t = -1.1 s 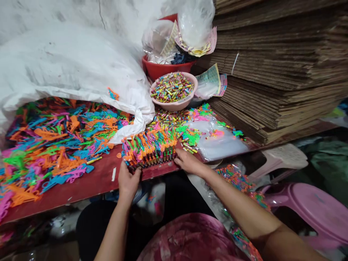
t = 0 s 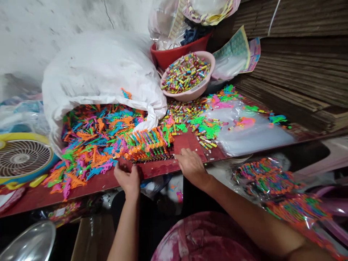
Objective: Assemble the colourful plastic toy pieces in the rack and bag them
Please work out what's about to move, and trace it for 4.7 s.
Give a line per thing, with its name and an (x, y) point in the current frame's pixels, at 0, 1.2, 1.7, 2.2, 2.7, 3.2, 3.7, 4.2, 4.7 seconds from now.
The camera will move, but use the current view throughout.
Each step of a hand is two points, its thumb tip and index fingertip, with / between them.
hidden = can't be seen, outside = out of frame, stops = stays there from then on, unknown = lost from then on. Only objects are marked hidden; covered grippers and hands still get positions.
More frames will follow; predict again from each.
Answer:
rack of colourful plastic toys: (146, 146) (137, 145) (133, 149) (132, 149) (132, 149) (132, 149) (132, 149) (132, 149) (137, 148)
green plastic toy gun: hidden hidden hidden (201, 129) (165, 142) (161, 169) (166, 179) (166, 152) (161, 159)
right hand: (179, 159)/(179, 162) (198, 126)/(195, 125) (197, 127)/(193, 127) (187, 140)/(184, 137) (170, 153)/(171, 151) (172, 168)/(171, 175) (164, 182)/(160, 181) (162, 161)/(163, 158) (158, 164)/(157, 160)

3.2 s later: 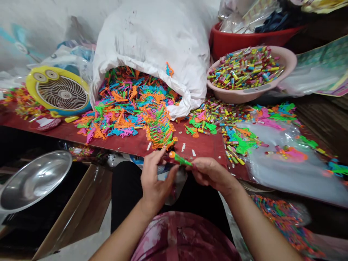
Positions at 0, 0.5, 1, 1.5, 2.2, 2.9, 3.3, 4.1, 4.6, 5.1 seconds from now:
green plastic toy gun: (181, 159) (183, 172) (190, 146) (181, 149) (173, 150) (169, 142) (162, 143) (168, 140) (166, 145) (166, 145)
left hand: (175, 165)/(166, 147) (184, 171)/(183, 168) (152, 156)/(147, 148) (158, 157)/(155, 149) (157, 157)/(154, 150) (171, 145)/(169, 146) (170, 143)/(166, 145) (174, 144)/(169, 141) (168, 150)/(160, 139) (151, 141)/(152, 137)
right hand: (194, 164)/(188, 170) (181, 173)/(176, 170) (183, 152)/(184, 149) (176, 152)/(176, 148) (173, 150)/(173, 150) (173, 148)/(175, 152) (172, 148)/(172, 150) (172, 146)/(170, 148) (175, 151)/(173, 149) unknown

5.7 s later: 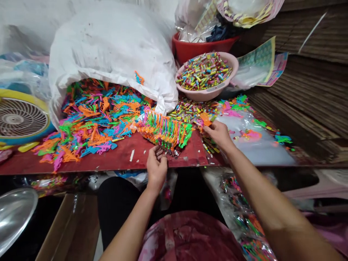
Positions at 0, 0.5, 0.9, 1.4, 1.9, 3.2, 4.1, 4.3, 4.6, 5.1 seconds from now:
rack of colourful plastic toys: (164, 131) (171, 132) (171, 132) (171, 132) (171, 132) (173, 134) stops
green plastic toy gun: (186, 135) (194, 136) (194, 136) (194, 136) (194, 136) hidden hidden hidden hidden hidden
orange and pink plastic toy: (203, 120) (205, 150) (197, 155) (193, 156) (196, 161) (213, 150) (205, 150) (204, 148) (203, 147) (203, 145)
left hand: (165, 154)/(160, 147) (180, 161)/(181, 154) (190, 164)/(190, 164) (183, 166)/(184, 166) (182, 169)/(183, 173) (163, 145)/(146, 131) (165, 149)/(153, 140) stops
right hand: (203, 126)/(204, 130) (200, 155)/(203, 155) (193, 161)/(196, 162) (216, 161)/(215, 145) (216, 168)/(212, 154) (198, 156)/(200, 155) (197, 156)/(200, 163) (196, 156)/(202, 165) (197, 155)/(202, 162) (197, 152)/(202, 159)

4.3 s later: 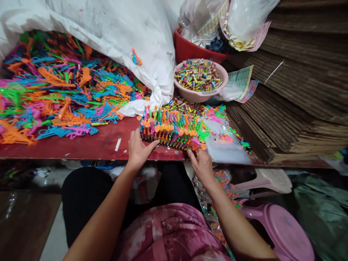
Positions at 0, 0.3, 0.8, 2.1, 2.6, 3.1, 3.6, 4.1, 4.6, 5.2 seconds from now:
rack of colourful plastic toys: (170, 128) (169, 130) (169, 128) (180, 121) (179, 120) (173, 121) (169, 121) (169, 123) (170, 124) (149, 126)
left hand: (158, 141)/(146, 130) (157, 140)/(146, 130) (157, 141)/(146, 131) (193, 135)/(198, 131) (192, 134)/(200, 126) (191, 133)/(194, 133) (197, 136)/(192, 135) (197, 136)/(188, 133) (177, 138)/(175, 134) (147, 150)/(140, 138)

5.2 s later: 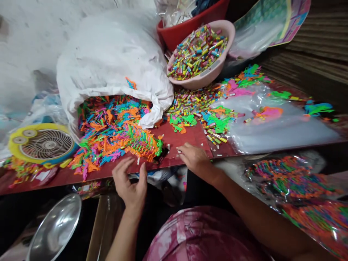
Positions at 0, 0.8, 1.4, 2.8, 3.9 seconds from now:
rack of colourful plastic toys: (141, 143) (139, 141) (137, 139) (142, 137) (133, 138)
green plastic toy gun: (219, 123) (219, 123) (197, 144) (164, 148) (152, 153)
left hand: (145, 165)/(135, 157) (154, 160)/(149, 165) (149, 176)/(144, 166) (149, 169)/(149, 165) (147, 163)/(141, 161)
right hand: (180, 155)/(177, 153) (232, 126)/(220, 120) (204, 147)/(198, 142) (163, 156)/(164, 156) (156, 159)/(157, 159)

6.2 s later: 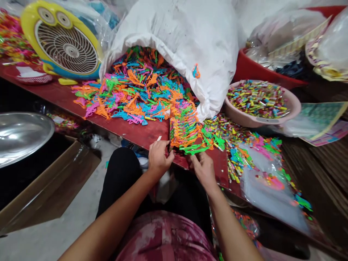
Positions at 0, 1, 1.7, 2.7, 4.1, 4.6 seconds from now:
rack of colourful plastic toys: (186, 127) (184, 124) (186, 120) (185, 121) (184, 125) (193, 133)
green plastic toy gun: (197, 150) (186, 149) (187, 146) (186, 144) (187, 144) (206, 151)
left hand: (171, 151)/(171, 144) (184, 155)/(182, 144) (196, 150)/(195, 143) (191, 147)/(200, 134) (170, 111)/(172, 105) (175, 127)/(172, 115)
right hand: (192, 154)/(192, 158) (188, 154)/(186, 158) (188, 151)/(183, 149) (187, 153)/(182, 151) unknown

